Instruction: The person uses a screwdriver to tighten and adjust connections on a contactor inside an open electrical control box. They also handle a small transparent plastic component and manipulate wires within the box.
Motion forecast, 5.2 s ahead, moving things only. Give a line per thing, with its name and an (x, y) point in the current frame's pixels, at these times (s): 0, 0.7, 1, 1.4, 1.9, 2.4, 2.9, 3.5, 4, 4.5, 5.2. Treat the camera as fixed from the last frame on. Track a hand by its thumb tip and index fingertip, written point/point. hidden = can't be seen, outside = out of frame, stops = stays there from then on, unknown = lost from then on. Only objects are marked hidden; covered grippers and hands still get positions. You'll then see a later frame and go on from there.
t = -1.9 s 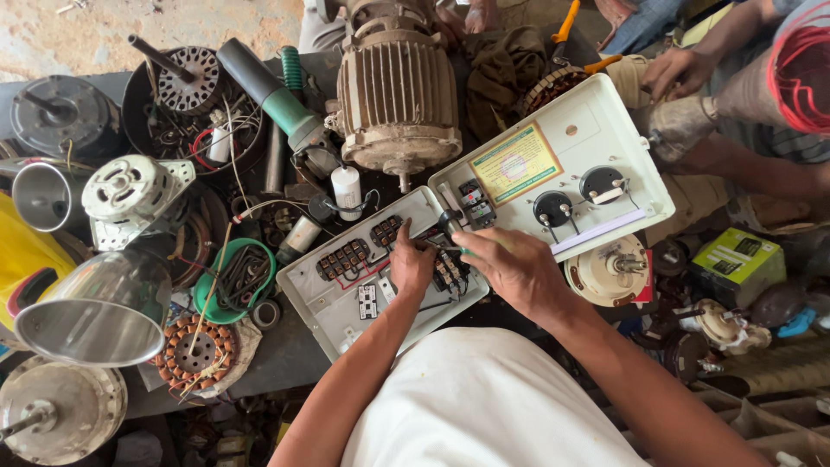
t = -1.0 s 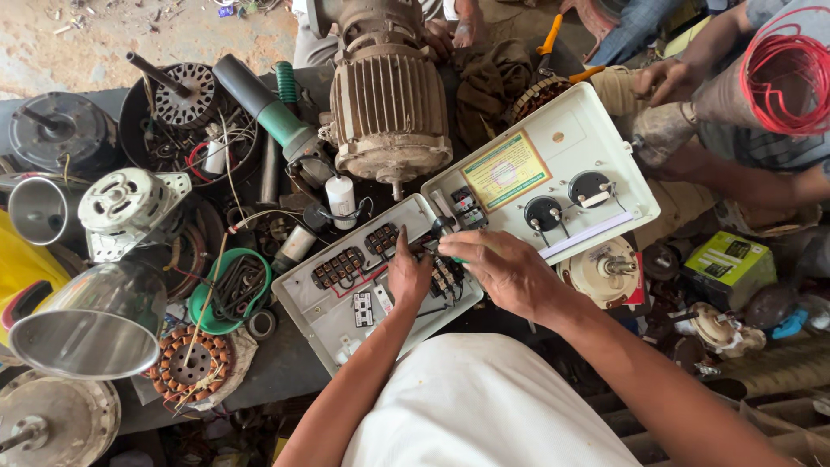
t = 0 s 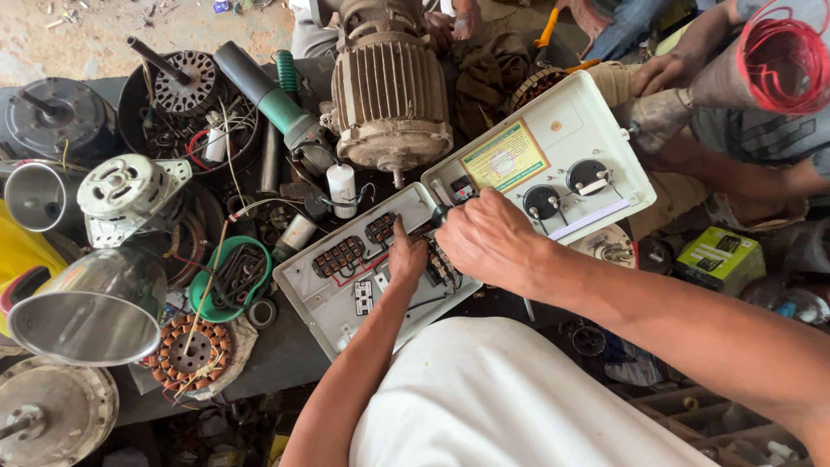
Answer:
green-handled screwdriver: (434, 239) hidden hidden hidden (454, 225) (437, 268) (361, 308) (364, 296) stops
left hand: (421, 243)/(396, 214) (425, 238)/(394, 217) (433, 235)/(396, 218) (418, 246)/(391, 220) (427, 243)/(399, 221) (408, 254)/(419, 241) (321, 299)/(332, 288) (330, 281)/(342, 274) stops
right hand: (460, 240)/(464, 235) (449, 249)/(456, 245) (450, 252)/(463, 252) (461, 242)/(471, 244) (492, 233)/(495, 235) (482, 274)/(471, 264) (433, 245)/(428, 248) (445, 240)/(437, 249) (443, 248)/(432, 251) (440, 245)/(438, 248) (443, 257)/(433, 256)

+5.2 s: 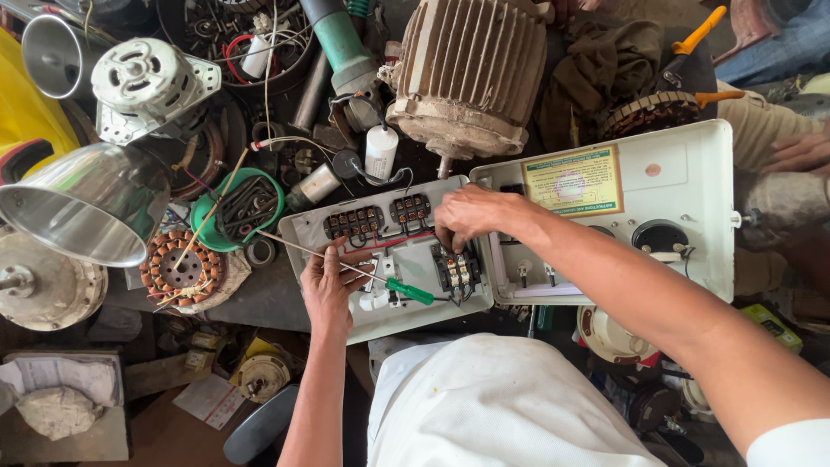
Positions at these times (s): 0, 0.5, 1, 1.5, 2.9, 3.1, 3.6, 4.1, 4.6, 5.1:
green-handled screwdriver: (359, 271) (360, 270) (362, 270) (371, 266) (385, 273) (405, 278) (415, 264) stops
left hand: (329, 247)/(345, 239) (331, 246)/(346, 239) (333, 245)/(347, 240) (345, 239)/(359, 233) (388, 235)/(404, 240) (415, 238)/(430, 245) (427, 233)/(436, 240) (436, 227)/(438, 233) stops
right hand: (458, 250)/(448, 245) (455, 250)/(447, 249) (458, 252)/(448, 251) (457, 253)/(448, 251) (452, 256)/(449, 249) (456, 238)/(467, 247) (459, 236)/(458, 246) (460, 250)/(462, 246) (457, 245)/(461, 244) (462, 236)/(452, 234)

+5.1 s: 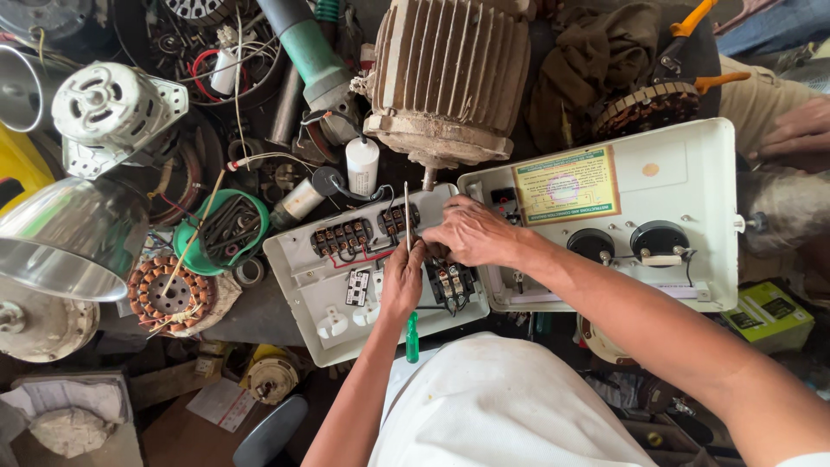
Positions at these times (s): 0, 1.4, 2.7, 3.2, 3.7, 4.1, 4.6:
green-handled screwdriver: (410, 275) (411, 271) (586, 349) (520, 344) (489, 346) (490, 361) (501, 340)
left hand: (419, 243)/(427, 246) (417, 235)/(429, 235) (443, 271)/(428, 215) (442, 274)/(419, 206) stops
right hand: (453, 247)/(442, 245) (436, 267)/(430, 255) (610, 360)/(633, 345) (547, 354)/(567, 353) (522, 356)/(499, 365) (502, 366)/(486, 358) (488, 338)/(501, 319)

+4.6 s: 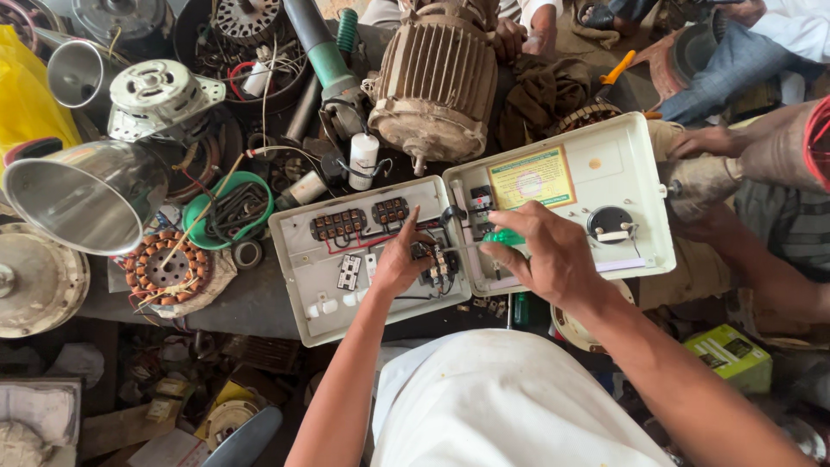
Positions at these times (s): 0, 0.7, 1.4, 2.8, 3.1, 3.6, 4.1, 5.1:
green-handled screwdriver: (490, 241) (488, 241) (488, 248) (480, 253) (471, 258) (463, 260) (458, 256) (465, 261)
left hand: (433, 267)/(416, 205) (434, 266)/(419, 203) (438, 265)/(421, 204) (440, 268)/(421, 206) (442, 266)/(424, 205) (445, 261)/(428, 206) (442, 266)/(429, 212) (445, 269)/(433, 214)
right hand: (479, 248)/(490, 214) (492, 251)/(491, 209) (491, 257)/(481, 216) (475, 268)/(479, 243) (501, 275)/(506, 267) (502, 268)/(505, 261) (490, 281)/(481, 259) (494, 303)/(480, 265)

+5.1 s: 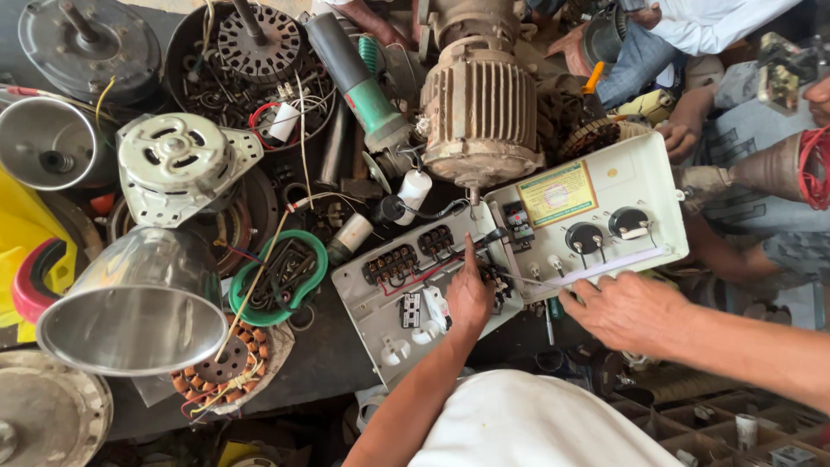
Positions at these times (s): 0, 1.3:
right hand: (600, 320)/(567, 287) (589, 307)/(569, 290)

